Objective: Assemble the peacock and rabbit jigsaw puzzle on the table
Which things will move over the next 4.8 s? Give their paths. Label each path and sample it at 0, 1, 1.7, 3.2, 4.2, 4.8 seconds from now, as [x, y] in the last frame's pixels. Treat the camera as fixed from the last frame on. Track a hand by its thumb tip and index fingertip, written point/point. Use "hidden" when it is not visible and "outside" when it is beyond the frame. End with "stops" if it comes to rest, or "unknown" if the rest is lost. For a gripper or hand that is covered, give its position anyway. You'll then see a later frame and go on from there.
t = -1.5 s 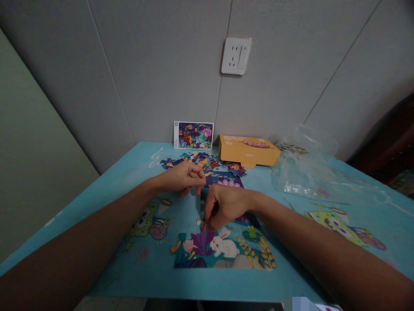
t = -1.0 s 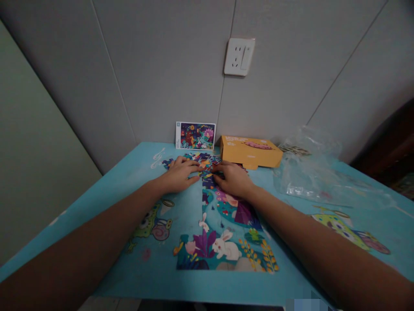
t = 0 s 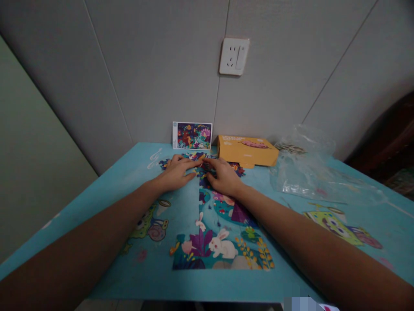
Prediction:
yellow-orange puzzle piece: [201, 160] [192, 164] [192, 156] hidden hidden hidden
left hand: [196, 175]/[202, 163] [192, 171]/[196, 158] [188, 164]/[196, 157] [192, 170]/[197, 155] [203, 178]/[203, 170] [199, 170]/[200, 156]

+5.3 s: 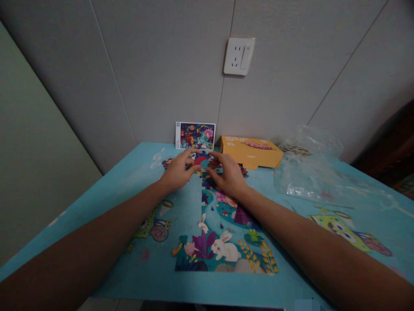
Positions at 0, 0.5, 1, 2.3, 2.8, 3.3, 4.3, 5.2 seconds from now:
red and blue puzzle piece: [202, 162] [179, 160] hidden hidden hidden hidden hidden hidden
purple puzzle piece with green leaves: hidden hidden hidden [209, 165] [189, 151] [185, 160] hidden hidden
reddish-brown puzzle piece: hidden hidden hidden hidden hidden hidden [192, 158] [191, 168]
left hand: [200, 166]/[199, 152] [180, 161]/[177, 153] [182, 161]/[182, 153] [205, 176]/[209, 153] [186, 158]/[188, 147] [182, 166]/[178, 162] [188, 156]/[191, 151] [196, 167]/[203, 155]
right hand: [210, 168]/[209, 155] [227, 167]/[230, 164] [228, 165]/[231, 162] [218, 161]/[216, 157] [231, 165]/[231, 158] [232, 168]/[235, 165] [228, 169]/[229, 159] [229, 160]/[220, 151]

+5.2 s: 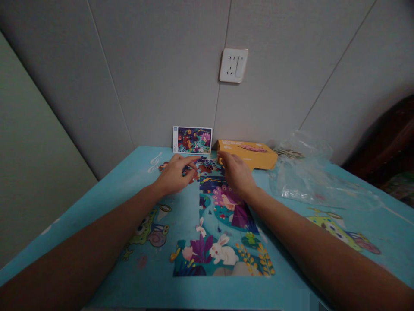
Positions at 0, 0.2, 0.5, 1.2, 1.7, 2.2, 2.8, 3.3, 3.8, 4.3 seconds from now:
left hand: [194, 170]/[201, 158] [206, 187]/[211, 176] [209, 186]/[214, 180] [190, 165]/[195, 155] [194, 166]/[198, 151] [205, 180]/[208, 167] unknown
right hand: [226, 163]/[218, 154] [207, 177]/[192, 162] [203, 176]/[197, 158] [234, 175]/[234, 172] [236, 171]/[235, 164] [215, 167]/[209, 164] [220, 162]/[214, 157] [217, 169]/[214, 161] [215, 171]/[212, 165] [210, 173]/[207, 171]

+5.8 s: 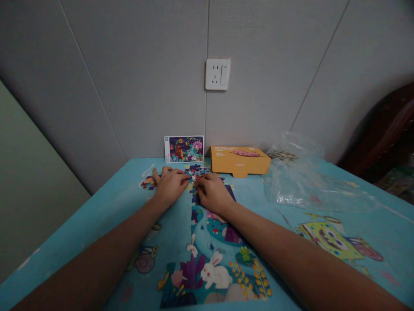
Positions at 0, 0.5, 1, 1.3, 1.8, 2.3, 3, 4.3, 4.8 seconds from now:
teal puzzle piece with white rabbit part: [192, 178] [189, 177] [197, 175] [185, 221] [177, 246] [179, 254] [178, 258] stops
left hand: [188, 180]/[190, 177] [188, 181]/[187, 170] [191, 186]/[194, 170] [190, 210]/[190, 202] [180, 233]/[180, 226] [173, 234]/[174, 242] [175, 251]/[180, 263] [186, 185]/[183, 188] [185, 186]/[185, 188]
right hand: [200, 187]/[196, 187] [201, 186]/[198, 180] [199, 181]/[200, 175] [187, 225]/[192, 218] [183, 245]/[197, 245] [185, 245]/[201, 240] [187, 243]/[200, 240] [207, 192]/[211, 186] [216, 181]/[226, 177]

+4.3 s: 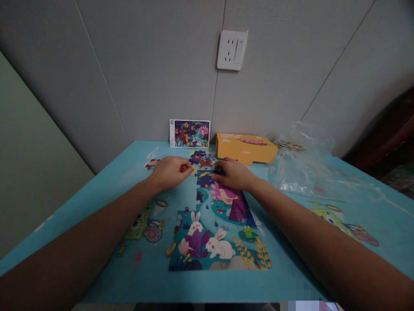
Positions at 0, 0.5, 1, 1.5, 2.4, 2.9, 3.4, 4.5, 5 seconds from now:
dark purple puzzle piece: hidden [222, 164] [220, 165] [206, 161] [222, 167] [222, 168] hidden hidden hidden
left hand: [191, 168]/[188, 171] [190, 169]/[189, 171] [191, 170]/[192, 166] [196, 166]/[200, 158] [193, 171]/[189, 163] [191, 171]/[187, 157] [187, 166]/[190, 154] [199, 170]/[203, 163] [199, 169]/[202, 165]
right hand: [211, 177]/[215, 172] [221, 167]/[230, 164] [221, 169]/[224, 165] [208, 165]/[207, 167] [230, 163]/[234, 165] [229, 164]/[229, 164] [212, 164]/[213, 161] [204, 171]/[204, 171] [205, 171]/[204, 170]

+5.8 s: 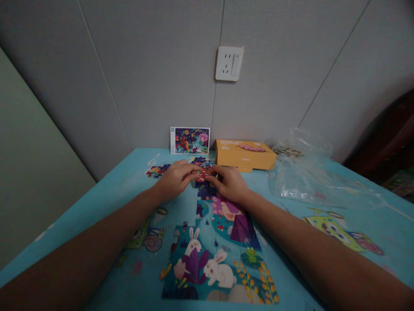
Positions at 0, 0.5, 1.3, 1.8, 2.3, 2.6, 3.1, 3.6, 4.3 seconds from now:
red patterned puzzle piece: [202, 175] [212, 164] [222, 170] [222, 171] [222, 171] [221, 171] [207, 172] [209, 172] [218, 173]
dark multicolored puzzle piece: hidden hidden hidden hidden [175, 172] [176, 169] [195, 171] [194, 170] [173, 169]
left hand: [198, 175]/[202, 172] [178, 160]/[179, 159] [155, 158]/[161, 160] [188, 176]/[188, 165] [184, 180]/[178, 168] [185, 178]/[180, 168] [193, 174]/[198, 169] [193, 170]/[193, 169] [181, 175]/[173, 167]
right hand: [206, 177]/[206, 177] [218, 164]/[218, 166] [228, 168]/[229, 170] [229, 170]/[229, 172] [228, 169]/[228, 172] [227, 167]/[228, 170] [208, 171]/[209, 175] [204, 173]/[208, 177] [222, 168]/[227, 166]

